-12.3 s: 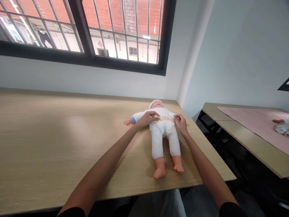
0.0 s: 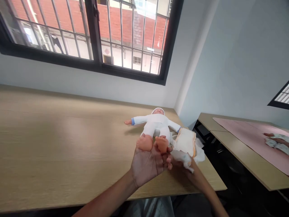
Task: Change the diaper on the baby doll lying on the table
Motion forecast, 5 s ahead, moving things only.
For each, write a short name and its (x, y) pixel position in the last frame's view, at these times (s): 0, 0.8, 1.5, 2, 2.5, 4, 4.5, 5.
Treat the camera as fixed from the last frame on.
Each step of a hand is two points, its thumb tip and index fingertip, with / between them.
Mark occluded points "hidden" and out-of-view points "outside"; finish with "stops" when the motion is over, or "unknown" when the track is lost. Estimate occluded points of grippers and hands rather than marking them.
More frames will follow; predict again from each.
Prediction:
baby doll in white outfit: (157, 126) (163, 118) (154, 113) (157, 115) (159, 114) (161, 129) stops
white diaper with orange trim: (186, 146) (161, 161) (158, 152) (156, 154) (157, 151) hidden hidden hidden
left hand: (152, 135)/(165, 140) (166, 106)/(176, 110) (153, 97)/(165, 98) (158, 100)/(167, 104) (159, 104)/(167, 107) (160, 145)/(177, 152) (159, 151)/(173, 157) (158, 163)/(171, 163)
right hand: (184, 165)/(182, 153) (166, 176)/(159, 157) (169, 129)/(164, 131) (148, 113)/(152, 111) (152, 146)/(153, 135) unknown

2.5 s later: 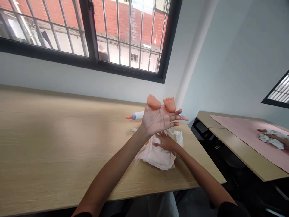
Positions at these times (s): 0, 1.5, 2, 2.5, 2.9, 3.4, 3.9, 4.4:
baby doll in white outfit: (160, 112) (163, 127) (164, 127) (163, 128) (163, 129) stops
white diaper with orange trim: (159, 149) hidden hidden hidden (167, 145) stops
left hand: (163, 102)/(171, 105) (163, 143)/(180, 149) (163, 148)/(177, 153) (161, 160)/(174, 159) (151, 180)/(172, 174) (165, 157)/(166, 156) (149, 156)/(150, 140) (153, 155)/(151, 139)

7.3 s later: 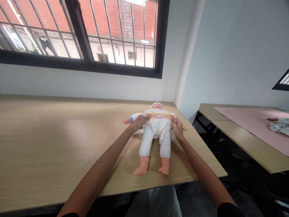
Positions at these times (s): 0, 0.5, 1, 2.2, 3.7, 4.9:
right hand: (172, 118)/(171, 118) (169, 121)/(168, 122) (169, 122)/(169, 124) (165, 123)/(165, 117) unknown

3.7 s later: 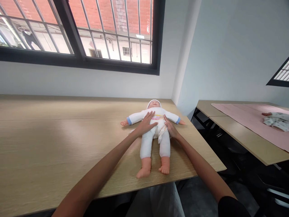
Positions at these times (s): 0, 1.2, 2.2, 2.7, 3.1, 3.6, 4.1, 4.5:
left hand: (158, 122)/(155, 112) (165, 127)/(167, 120) (171, 124)/(170, 125) (174, 123)/(171, 122) (173, 123)/(171, 124) (173, 122)/(173, 123) (168, 118)/(169, 120) (171, 118)/(172, 120)

